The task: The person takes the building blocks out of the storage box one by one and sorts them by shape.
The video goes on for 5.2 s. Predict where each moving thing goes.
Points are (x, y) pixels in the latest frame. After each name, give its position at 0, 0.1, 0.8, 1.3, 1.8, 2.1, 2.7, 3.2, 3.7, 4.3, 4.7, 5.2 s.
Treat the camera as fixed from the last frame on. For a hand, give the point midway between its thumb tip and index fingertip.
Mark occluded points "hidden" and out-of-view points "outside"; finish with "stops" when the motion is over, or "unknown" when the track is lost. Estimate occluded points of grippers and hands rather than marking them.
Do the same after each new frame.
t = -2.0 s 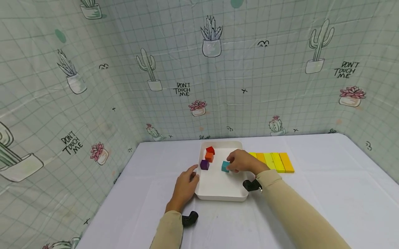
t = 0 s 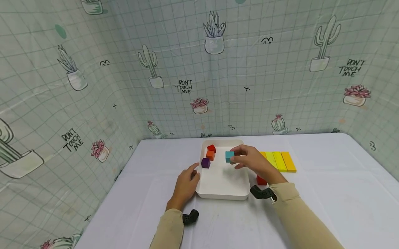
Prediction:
teal cube block: (229, 157) (231, 157) (244, 156) (253, 157) (264, 161) (268, 165) (272, 172) (272, 178) stops
right hand: (231, 155) (232, 154) (245, 154) (255, 154) (265, 157) (270, 161) (273, 168) (273, 174) (273, 176) (272, 175) (269, 163) (240, 158)

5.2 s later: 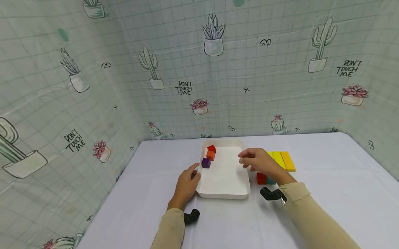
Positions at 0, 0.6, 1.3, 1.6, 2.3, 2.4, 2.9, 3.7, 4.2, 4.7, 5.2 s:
purple cube block: (206, 163) (206, 163) (206, 163) (206, 163) (205, 163) (205, 163) (207, 161) (216, 156) (220, 159) (232, 159) (245, 162)
right hand: (240, 158) (224, 157) (213, 161) (211, 160) (209, 162) (209, 163) (211, 160) (219, 154) (223, 157) (234, 157) (248, 159)

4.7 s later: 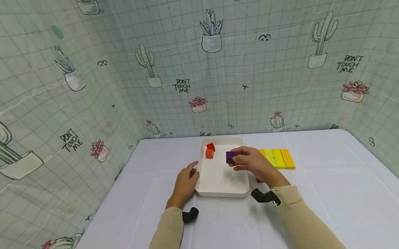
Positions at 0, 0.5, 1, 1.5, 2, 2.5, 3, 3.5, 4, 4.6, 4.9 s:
purple cube block: (231, 157) (245, 161) (254, 162) (271, 162) (279, 166) (282, 171) (281, 174) (280, 176) stops
right hand: (233, 155) (247, 158) (256, 158) (273, 158) (280, 163) (283, 167) (283, 171) (282, 173) (282, 170) (258, 151) (243, 150)

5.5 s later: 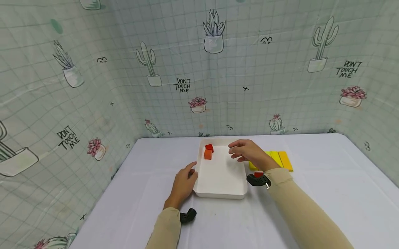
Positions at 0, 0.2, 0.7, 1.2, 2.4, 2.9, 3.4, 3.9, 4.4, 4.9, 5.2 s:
orange cube block: (208, 154) (208, 154) (208, 154) (208, 154) (207, 155) (211, 154) (212, 151) (221, 150) (227, 151) (239, 156) (247, 158)
right hand: (231, 148) (226, 148) (218, 150) (214, 152) (211, 154) (214, 152) (215, 148) (223, 147) (230, 148) (242, 152) (249, 155)

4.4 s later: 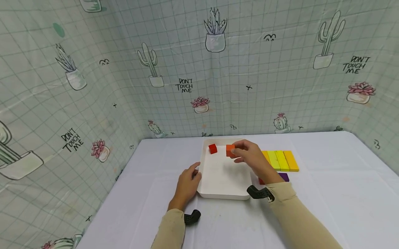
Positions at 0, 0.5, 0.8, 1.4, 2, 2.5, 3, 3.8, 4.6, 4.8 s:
orange cube block: (231, 151) (243, 155) (251, 158) (266, 157) (284, 161) (292, 168) (294, 173) (293, 178) stops
right hand: (233, 147) (245, 152) (253, 154) (269, 152) (286, 156) (293, 162) (295, 168) (295, 175) (293, 174) (294, 171)

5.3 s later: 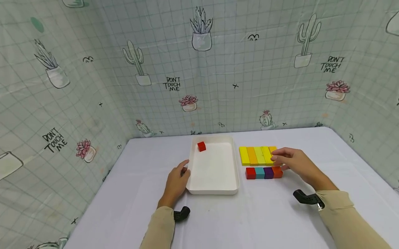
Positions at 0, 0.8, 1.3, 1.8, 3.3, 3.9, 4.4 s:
right hand: (271, 155) (237, 147) (225, 144) (217, 144) (205, 144) stops

